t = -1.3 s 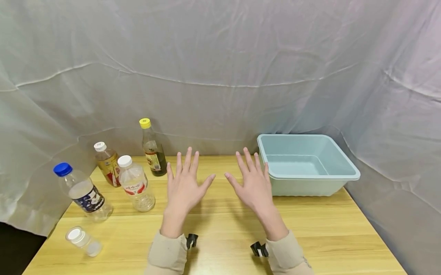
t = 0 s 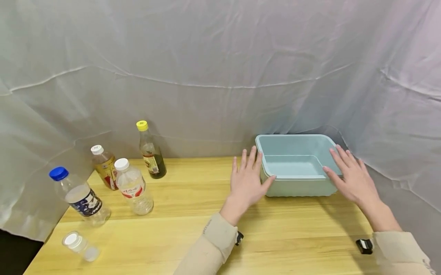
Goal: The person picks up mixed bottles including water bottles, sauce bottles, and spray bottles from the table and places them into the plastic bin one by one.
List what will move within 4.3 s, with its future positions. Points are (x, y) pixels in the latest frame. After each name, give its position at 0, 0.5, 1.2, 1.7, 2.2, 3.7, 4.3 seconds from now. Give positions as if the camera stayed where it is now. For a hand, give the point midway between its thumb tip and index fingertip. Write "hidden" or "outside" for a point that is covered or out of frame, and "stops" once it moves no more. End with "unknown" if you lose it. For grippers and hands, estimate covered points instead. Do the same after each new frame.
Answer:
light blue plastic bin: (302, 165) (302, 165) (301, 165) (292, 169) (277, 172) (218, 197) (216, 198)
left hand: (268, 163) (276, 161) (274, 163) (264, 167) (246, 171) (176, 202) (163, 193)
right hand: (329, 159) (345, 162) (344, 164) (336, 169) (320, 174) (267, 205) (266, 199)

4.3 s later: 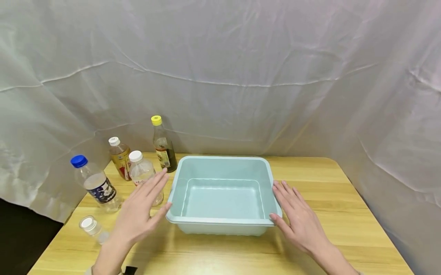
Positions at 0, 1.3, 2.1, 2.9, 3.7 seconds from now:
clear water bottle with red label: (144, 176) (144, 176) (146, 178) (141, 169) (163, 143)
left hand: (172, 187) (139, 170) (142, 170) (138, 161) (159, 137)

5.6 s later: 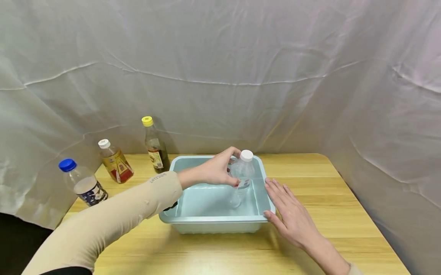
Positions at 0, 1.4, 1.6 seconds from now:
left hand: (242, 168) (239, 154) (231, 141)

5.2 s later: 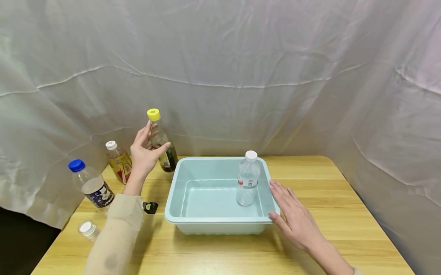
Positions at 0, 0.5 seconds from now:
dark sauce bottle with yellow cap: (163, 144) (161, 133)
left hand: (161, 132) (159, 122)

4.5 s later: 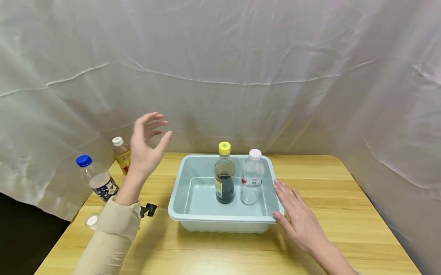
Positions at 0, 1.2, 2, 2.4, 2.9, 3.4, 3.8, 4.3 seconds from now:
small clear bottle with white cap: (93, 222) (93, 222) (103, 229) (105, 228) (116, 215) (130, 193) (143, 176) (165, 160)
left hand: (166, 125) (89, 192) (100, 218) (103, 221) (111, 204) (126, 185) (139, 168) (162, 153)

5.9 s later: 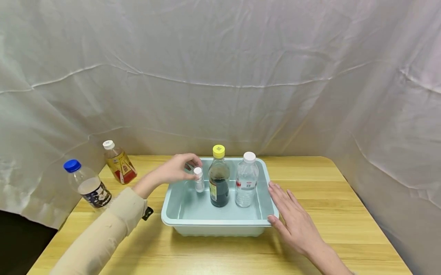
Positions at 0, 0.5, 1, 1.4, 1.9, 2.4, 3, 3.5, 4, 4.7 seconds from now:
clear bottle with blue cap and dark label: (92, 189) (92, 189) (92, 189) (92, 189) (92, 189) (92, 189) (92, 189) (92, 189) (83, 193) (76, 191)
left hand: (201, 173) (201, 179) (200, 180) (199, 172) (167, 154) (117, 157) (76, 169) (82, 175) (86, 175) (85, 169)

